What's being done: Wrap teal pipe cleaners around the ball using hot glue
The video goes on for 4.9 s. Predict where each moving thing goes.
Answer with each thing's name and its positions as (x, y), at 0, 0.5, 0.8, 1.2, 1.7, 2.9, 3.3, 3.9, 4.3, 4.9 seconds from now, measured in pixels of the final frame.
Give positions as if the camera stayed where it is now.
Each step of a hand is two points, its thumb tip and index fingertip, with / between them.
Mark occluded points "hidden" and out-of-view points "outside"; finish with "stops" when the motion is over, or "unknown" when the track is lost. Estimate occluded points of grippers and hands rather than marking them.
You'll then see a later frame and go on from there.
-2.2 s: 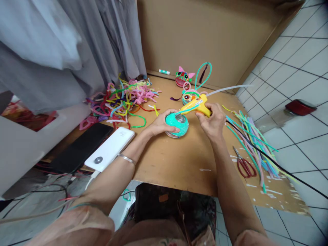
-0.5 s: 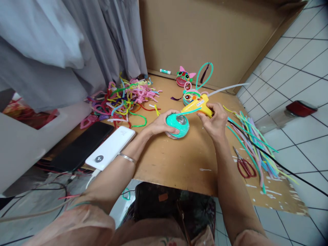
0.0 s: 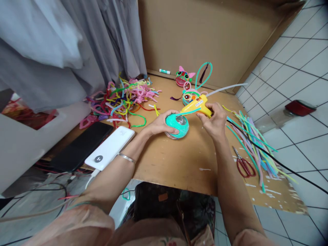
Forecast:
ball wrapped in teal pipe cleaner: (177, 126) (177, 126) (177, 125) (177, 126) (176, 124) (173, 119) (174, 121) stops
yellow hot glue gun: (198, 105) (198, 105) (198, 105) (197, 107) (202, 113) (203, 124) stops
left hand: (179, 133)/(179, 115) (179, 133)/(179, 115) (179, 133)/(179, 116) (179, 133)/(180, 115) (178, 131)/(177, 114) (177, 125)/(174, 110) (178, 127)/(176, 111) (178, 128)/(176, 112) (176, 122)/(177, 112) (173, 118)/(176, 112)
right hand: (198, 113)/(203, 109) (197, 113)/(202, 109) (198, 113)/(203, 109) (197, 114)/(201, 110) (201, 116)/(207, 117) (180, 107)/(182, 111) (183, 113)/(184, 117) (180, 115)/(183, 120) stops

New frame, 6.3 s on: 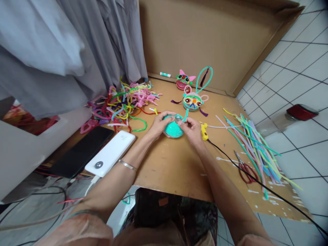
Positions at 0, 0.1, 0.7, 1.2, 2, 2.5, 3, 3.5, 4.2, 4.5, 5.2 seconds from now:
left hand: (174, 119)/(175, 116) (175, 119)/(175, 116) (177, 121)/(176, 116) (178, 127)/(177, 115) (174, 120)/(175, 115) (174, 123)/(176, 116) (176, 125)/(176, 116) (170, 123)/(171, 112) (171, 123)/(171, 115) (171, 123)/(171, 116) (176, 133)/(176, 116)
right hand: (179, 123)/(184, 128) (179, 123)/(184, 128) (179, 122)/(185, 127) (179, 121)/(185, 127) (178, 122)/(184, 128) (178, 122)/(185, 129) (177, 122)/(184, 128) (175, 128)/(180, 113) (172, 129)/(177, 113) (172, 128)/(176, 114) (172, 125)/(179, 117)

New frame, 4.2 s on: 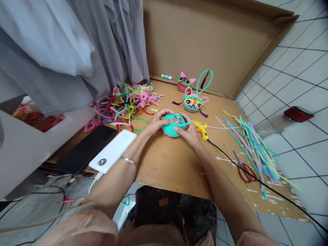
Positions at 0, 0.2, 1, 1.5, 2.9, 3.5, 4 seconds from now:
left hand: (173, 122)/(172, 115) (172, 122)/(173, 116) (177, 132)/(178, 116) (178, 134)/(179, 115) (180, 137)/(182, 117) (179, 132)/(178, 114) (178, 128)/(173, 111)
right hand: (174, 128)/(178, 114) (174, 128)/(178, 114) (174, 125)/(180, 117) (175, 124)/(181, 119) (186, 119)/(186, 124) (193, 117)/(187, 125) (185, 124)/(193, 111)

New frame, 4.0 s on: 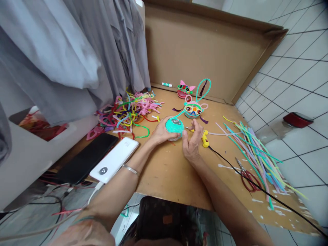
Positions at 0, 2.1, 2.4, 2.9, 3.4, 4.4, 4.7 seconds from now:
ball wrapped in teal pipe cleaner: (174, 128) (178, 133) (177, 129) (175, 128) (183, 136) (172, 127) (169, 124)
yellow hot glue gun: (204, 137) (204, 137) (204, 137) (199, 132) (206, 137) (200, 131) (200, 132)
left hand: (178, 135)/(173, 118) (179, 143)/(182, 124) (180, 138)/(176, 119) (179, 137)/(175, 119) (184, 145)/(187, 129) unknown
right hand: (185, 131)/(193, 118) (183, 123)/(183, 130) (195, 125)/(191, 129) (203, 130)/(203, 130) (187, 133)/(187, 133) (199, 131)/(206, 134) (197, 134)/(204, 136)

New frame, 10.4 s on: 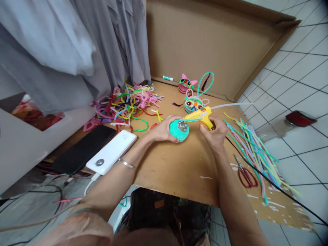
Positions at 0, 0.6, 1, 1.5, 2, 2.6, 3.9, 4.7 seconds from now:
yellow hot glue gun: (202, 115) (203, 115) (203, 115) (202, 115) (205, 116) (199, 127) (208, 131) (208, 131)
right hand: (202, 125)/(205, 121) (203, 124)/(206, 121) (203, 124)/(206, 120) (202, 124)/(205, 121) (203, 123)/(206, 122) (197, 128)/(203, 127) (187, 128)/(180, 127) (185, 130)/(180, 131)

